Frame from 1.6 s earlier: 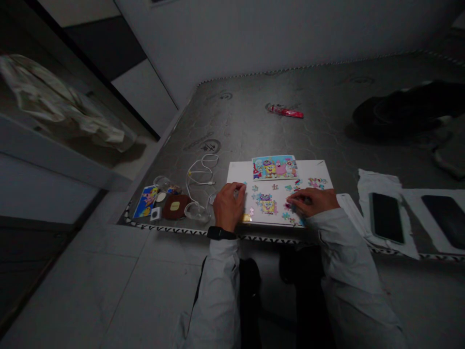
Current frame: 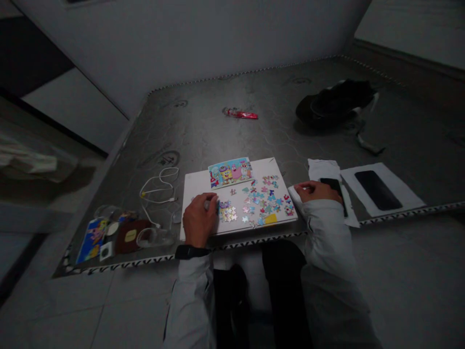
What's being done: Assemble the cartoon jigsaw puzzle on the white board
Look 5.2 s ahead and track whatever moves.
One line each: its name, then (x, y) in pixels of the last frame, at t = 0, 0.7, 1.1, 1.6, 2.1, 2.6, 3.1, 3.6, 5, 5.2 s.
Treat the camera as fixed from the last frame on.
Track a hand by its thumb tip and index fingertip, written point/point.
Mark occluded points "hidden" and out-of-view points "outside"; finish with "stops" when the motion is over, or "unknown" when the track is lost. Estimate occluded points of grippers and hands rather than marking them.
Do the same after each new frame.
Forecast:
left hand: (215, 198)/(216, 198) (204, 201)/(206, 198) (188, 207)/(190, 203) (181, 224)/(181, 217) (187, 228)/(182, 223) (202, 223)/(196, 221) (206, 217)/(202, 216) (208, 214)/(204, 212) (210, 212)/(209, 212) (212, 211)/(210, 211)
right hand: (296, 188)/(298, 190) (283, 188)/(287, 190) (266, 189)/(270, 190) (263, 192)/(267, 192) (263, 192)/(266, 192) (264, 191)/(267, 192) (256, 202)/(259, 199) (255, 209)/(261, 204) (248, 216)/(249, 212) (247, 211)/(248, 211)

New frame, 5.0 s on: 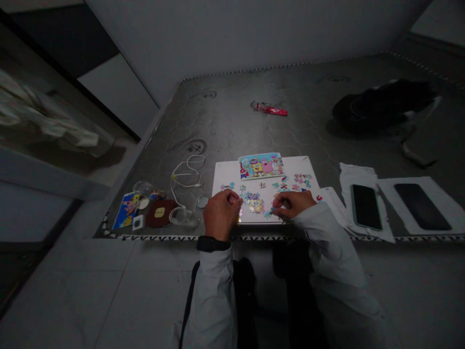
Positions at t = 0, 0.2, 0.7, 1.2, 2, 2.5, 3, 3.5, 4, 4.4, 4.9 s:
small blue puzzle piece: (273, 209) (271, 208) (264, 192) (254, 190) (253, 190) (254, 194) hidden hidden hidden hidden hidden
turquoise puzzle piece: (267, 215) (267, 215) (267, 215) (267, 215) (267, 215) (267, 215) (273, 209) (273, 207) (270, 210) (268, 207) (253, 196)
left hand: (239, 201)/(238, 201) (241, 201)/(239, 200) (253, 205)/(251, 197) (252, 206)/(250, 199) (252, 206)/(250, 199) (255, 212)/(251, 196) (257, 212)/(256, 200) (258, 212)/(256, 203) (259, 214)/(257, 204) (260, 212)/(259, 200) (256, 202)/(255, 197)
right hand: (275, 211)/(275, 207) (275, 206)/(275, 206) (268, 191)/(266, 190) (257, 188)/(254, 188) (257, 189)/(255, 188) (277, 207)/(282, 203) (276, 213)/(277, 209) (275, 211)/(278, 207) (274, 212)/(276, 210) (273, 208)/(274, 205) (257, 197)/(262, 197)

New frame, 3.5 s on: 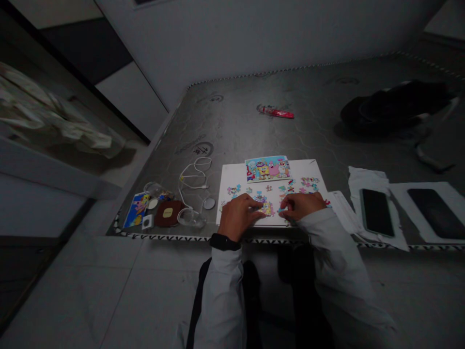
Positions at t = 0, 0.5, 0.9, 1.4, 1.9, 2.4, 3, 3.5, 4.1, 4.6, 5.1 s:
turquoise puzzle piece: (280, 210) (278, 213) (275, 210) (261, 199) (260, 198) stops
left hand: (264, 215)/(262, 205) (265, 216)/(263, 207) (266, 214)/(265, 202) (262, 205)/(261, 200) (259, 200)/(261, 192) (261, 202)/(261, 193) (260, 200)/(259, 193) (262, 200)/(260, 193) (263, 200)/(258, 196) stops
right hand: (281, 214)/(284, 210) (280, 215)/(283, 213) (280, 211)/(280, 208) (264, 199)/(268, 199) (263, 196)/(265, 198) (265, 194)/(266, 196) (263, 195)/(263, 192) stops

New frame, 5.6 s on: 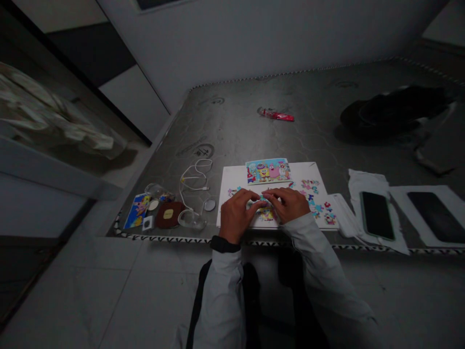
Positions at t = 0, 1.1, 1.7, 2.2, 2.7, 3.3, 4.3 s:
left hand: (264, 203)/(259, 201) (263, 203)/(258, 201) (263, 203)/(258, 201) (262, 203)/(259, 200) (259, 202)/(257, 197) (258, 201)/(258, 194) (253, 201)/(254, 194)

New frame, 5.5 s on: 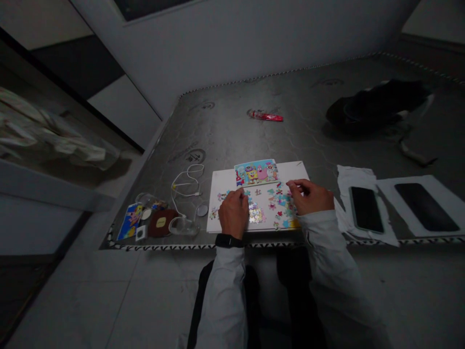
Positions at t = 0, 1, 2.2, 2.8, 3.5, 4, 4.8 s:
pink puzzle piece: (272, 207) (272, 207) (272, 207) (275, 206) (272, 212) (268, 210) (262, 211)
pink and green puzzle piece: hidden (281, 214) (272, 218) stops
left hand: (245, 198)/(245, 190) (236, 196)/(239, 188) (238, 199)/(243, 195) (238, 199)/(243, 195) (262, 220)/(258, 210) stops
right hand: (290, 183)/(289, 185) (289, 190)/(291, 191) (276, 216)/(276, 213) (278, 209)/(278, 205) (276, 215)/(275, 210) (273, 208)/(273, 207) (268, 209)/(266, 207)

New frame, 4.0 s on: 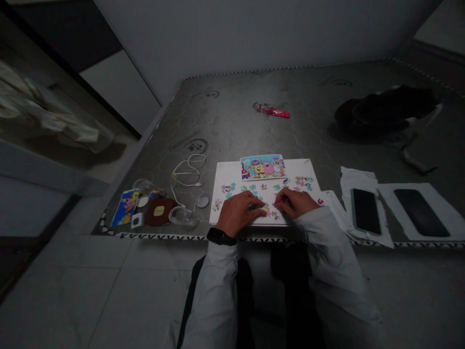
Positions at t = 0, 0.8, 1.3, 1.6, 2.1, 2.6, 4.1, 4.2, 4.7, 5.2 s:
right hand: (277, 204)/(277, 203) (272, 204)/(270, 203) (283, 212)/(284, 206) (281, 219)/(277, 209) (281, 220)/(277, 213) (281, 219)/(278, 213) (274, 221)/(271, 215) (275, 221)/(271, 215) (275, 220)/(272, 214) (272, 216)/(272, 211)

